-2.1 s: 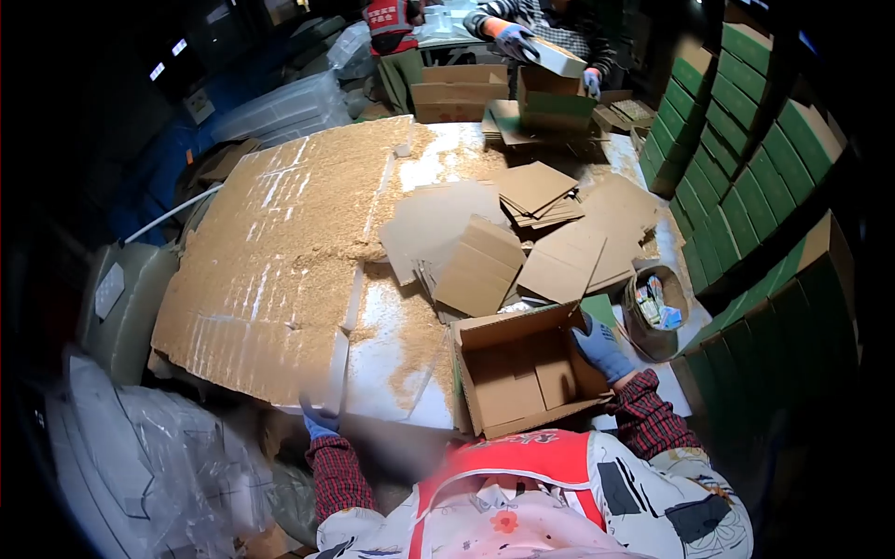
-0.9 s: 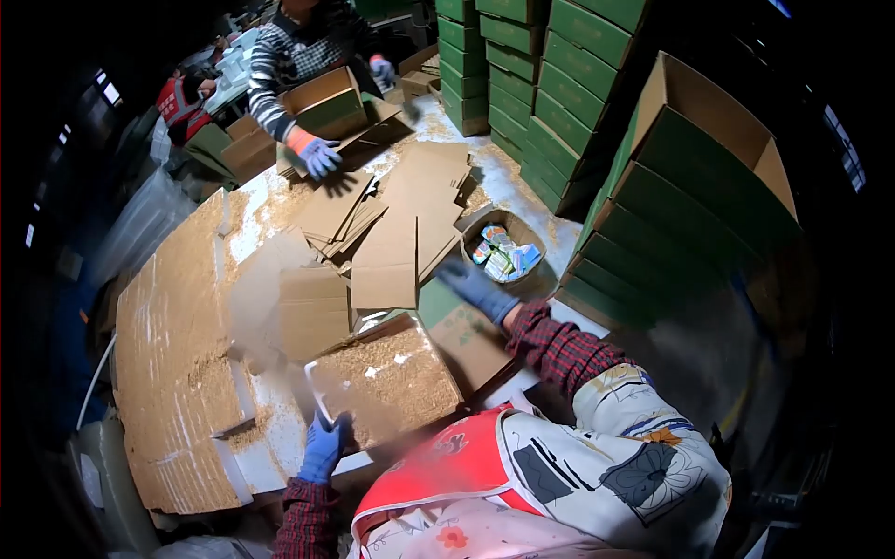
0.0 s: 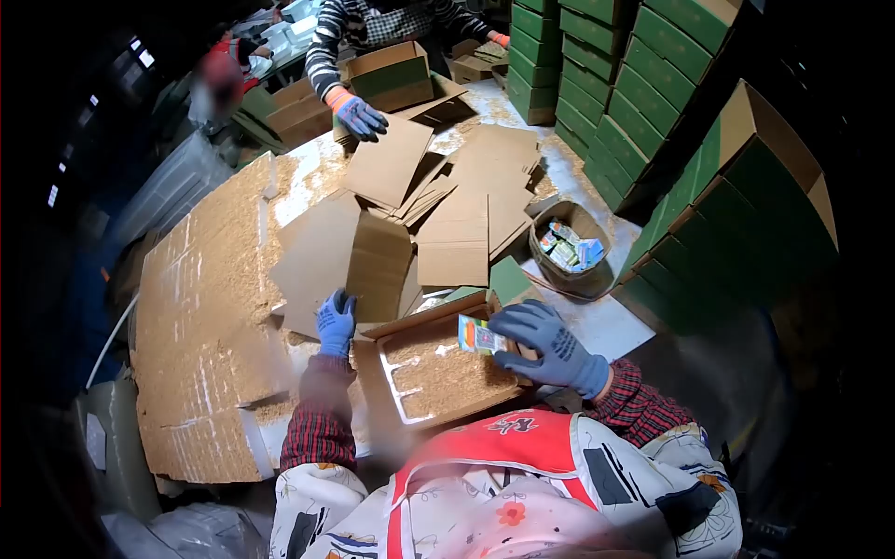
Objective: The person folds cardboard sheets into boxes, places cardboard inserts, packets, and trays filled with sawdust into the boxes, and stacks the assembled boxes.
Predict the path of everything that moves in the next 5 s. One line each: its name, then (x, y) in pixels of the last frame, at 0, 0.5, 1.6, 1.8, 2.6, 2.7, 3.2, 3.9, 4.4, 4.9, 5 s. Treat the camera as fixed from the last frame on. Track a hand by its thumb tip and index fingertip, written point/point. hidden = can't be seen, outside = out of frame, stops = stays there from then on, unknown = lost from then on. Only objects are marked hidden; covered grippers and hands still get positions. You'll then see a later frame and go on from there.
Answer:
green and brown cardboard box: (441, 363) (436, 357) (768, 195) hidden (753, 117) stops
cardboard insert sheet: (378, 268) (436, 366) (763, 184) hidden hidden hidden hidden hidden hidden hidden hidden
green and brown cardboard box: (509, 284) (509, 284) (509, 284) (509, 284) (509, 284) (476, 351) (455, 380) (428, 423) (423, 415) (370, 432) (394, 421)
left hand: (351, 301)/(341, 290) (427, 418)/(438, 413) (605, 207)/(606, 157) (734, 147)/(713, 106) (427, 399)/(378, 387) (439, 411)/(389, 399) (435, 448)/(428, 407) (366, 377)/(343, 361) (450, 357)/(457, 346) (326, 380)/(337, 352) (337, 364)/(361, 355)
right hand: (509, 343)/(503, 316) (471, 391)/(468, 370) (840, 262)/(845, 230) unknown

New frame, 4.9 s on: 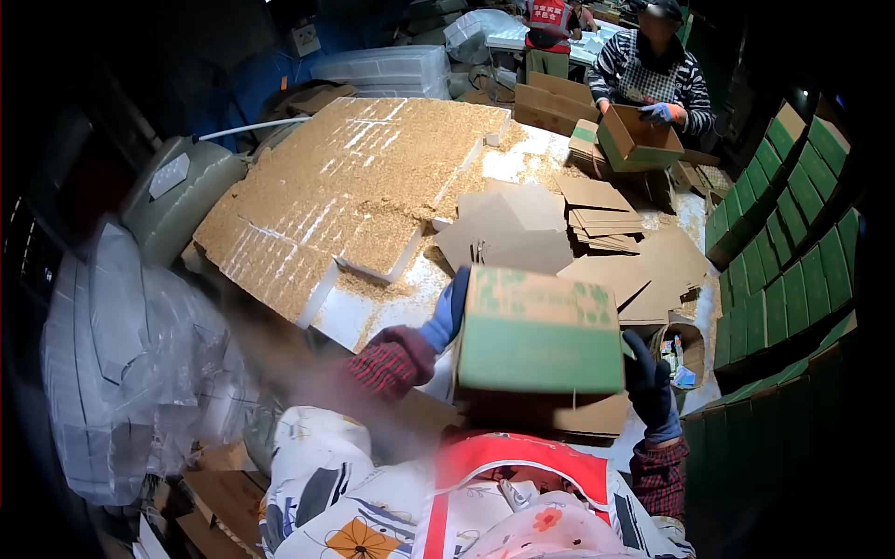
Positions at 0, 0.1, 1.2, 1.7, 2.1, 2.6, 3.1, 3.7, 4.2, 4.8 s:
green and brown cardboard box: (540, 342) (541, 357) (536, 353) (573, 364) (606, 378) (611, 389) (582, 375) (582, 375) (563, 376) (571, 366)
white tray of sawdust: (378, 245) (378, 245) (387, 237) (456, 296) (580, 367) (586, 382) (583, 385) (583, 385) hidden hidden
small colorful packet: hidden hidden hidden hidden hidden hidden (667, 347) (618, 368) hidden hidden
cardboard insert sheet: hidden hidden hidden (516, 285) (516, 285) (516, 285) (516, 285) (517, 274) (556, 380) (550, 392)
left hand: (476, 294)/(497, 284) (479, 294)/(497, 304) (371, 248)/(383, 258) (374, 313)/(401, 307) (484, 378)/(497, 348) (525, 373)/(517, 368) (538, 374)/(532, 355) (486, 301)/(489, 286) (518, 409)/(519, 403) (525, 360)/(520, 344)
right hand: (647, 361)/(622, 337) (620, 350)/(621, 322) (605, 360)/(616, 343) (617, 356)/(633, 346) (609, 351)/(613, 341) (636, 353)/(629, 349) (678, 339)/(680, 342) (636, 391)/(645, 371) (569, 411)/(574, 399) (597, 376)/(614, 363)

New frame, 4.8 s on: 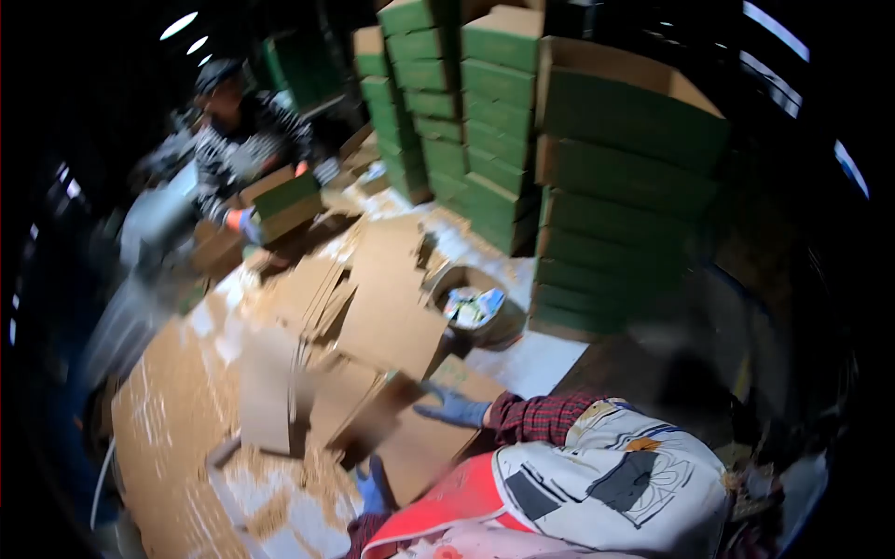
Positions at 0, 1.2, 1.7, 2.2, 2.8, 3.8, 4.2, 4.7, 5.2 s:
green and brown cardboard box: (399, 426) (610, 53) (586, 33) (586, 33) hidden hidden hidden hidden hidden
green and brown cardboard box: (468, 384) (468, 384) (468, 384) (468, 384) (415, 429) (392, 455) (392, 453) (386, 443) (333, 456)
stack of green boxes: (615, 217) (630, 200) (658, 172) (528, 291) stops
left hand: (376, 458)/(364, 450) (534, 122)/(529, 92) (535, 111)/(554, 108) (435, 384)/(413, 357) (417, 501)/(398, 471) (417, 450)/(400, 422) (378, 453)/(388, 439) (342, 471)/(360, 451) (282, 468)/(276, 451)
right hand: (418, 411)/(424, 380) (715, 95)/(697, 98) (675, 214)/(646, 217) (612, 363)/(617, 350) (480, 366)/(479, 360) (441, 412)/(417, 395) (453, 411)/(446, 383) (437, 420)/(429, 390) (400, 409)/(373, 369)

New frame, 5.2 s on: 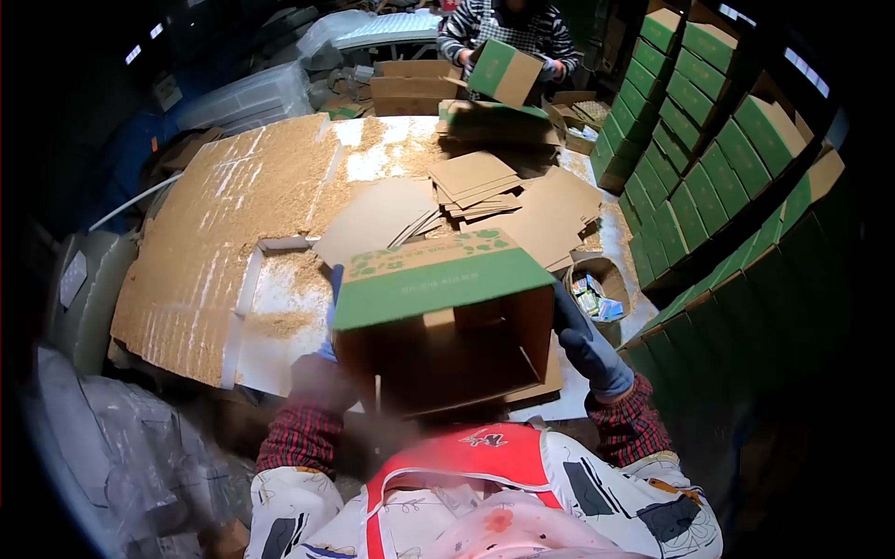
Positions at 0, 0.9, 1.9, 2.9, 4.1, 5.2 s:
green and brown cardboard box: (445, 321) (461, 359) (457, 357) (467, 358) (469, 368) (469, 368)
white tray of sawdust: hidden hidden (612, 225) (475, 367) (506, 367) hidden
cardboard insert sheet: hidden hidden hidden (382, 224) (441, 233) (487, 333)
left hand: (366, 295)/(368, 277) (405, 356)/(384, 332) (404, 350)/(383, 329) (414, 347)/(408, 325) (433, 261)/(427, 246) (460, 385)/(485, 363)
right hand: (551, 328)/(541, 279) (582, 233)/(588, 229) (639, 249)/(636, 249) (511, 327)/(509, 324) (600, 285)/(603, 285) (552, 358)/(555, 337)

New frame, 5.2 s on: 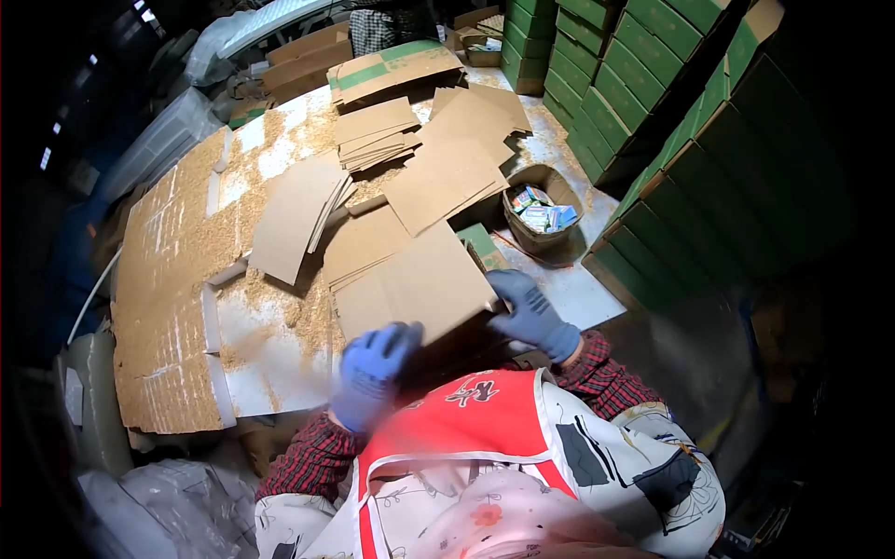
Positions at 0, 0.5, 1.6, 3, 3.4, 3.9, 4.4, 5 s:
green and brown cardboard box: (427, 328) (423, 310) (703, 98) (814, 107) hidden hidden hidden hidden
cardboard insert sheet: (415, 291) (423, 320) (731, 120) hidden hidden hidden hidden hidden
stack of green boxes: (713, 196) (713, 196) (713, 196) (755, 192) (733, 149) (721, 144) (710, 118) (710, 118)
green and brown cardboard box: (482, 252) (482, 252) (482, 252) (482, 252) (482, 252) (482, 252) (482, 252) (381, 293)
left hand: (400, 357)/(416, 328) (414, 362)/(408, 353) (435, 88)/(497, 50) unknown
right hand: (494, 296)/(490, 272) (443, 332)/(437, 313) (810, 190)/(816, 140) (666, 291)/(685, 282) (703, 227)/(697, 224) (702, 205)/(698, 200) (671, 244)/(662, 241) (467, 298)/(475, 287)

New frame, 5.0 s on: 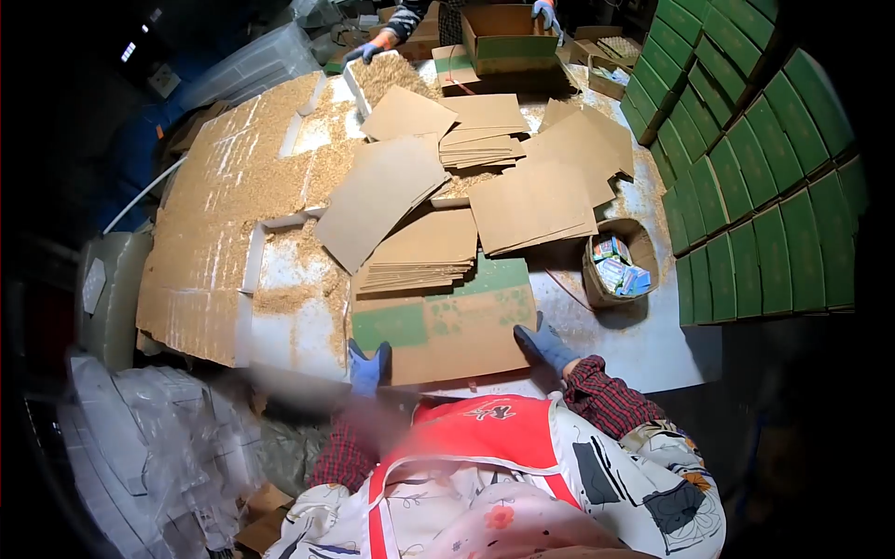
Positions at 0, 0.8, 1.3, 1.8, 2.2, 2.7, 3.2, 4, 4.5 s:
green and brown cardboard box: (445, 324) (427, 320) (444, 332) (459, 316) (448, 338) (459, 348) (453, 347) stops
brown cardboard sheet: (531, 205) (531, 205) (531, 205) (531, 205) (531, 205) (533, 208) (425, 194) stops
brown cardboard sheet: hidden hidden hidden hidden hidden hidden (558, 187) (624, 180) (606, 185)
left hand: (385, 346)/(350, 341) (364, 377)/(388, 335) (434, 361)/(444, 324) (404, 370)/(426, 348) (369, 297)/(392, 289) (394, 350)/(373, 322) stops
right hand: (519, 330)/(529, 319) (465, 267)/(514, 240) (494, 331)/(492, 312) (520, 336)/(541, 311) (510, 293)/(529, 257) (558, 236)/(557, 247) (551, 231)/(548, 225) (587, 190)/(580, 190) (553, 183)/(558, 192)

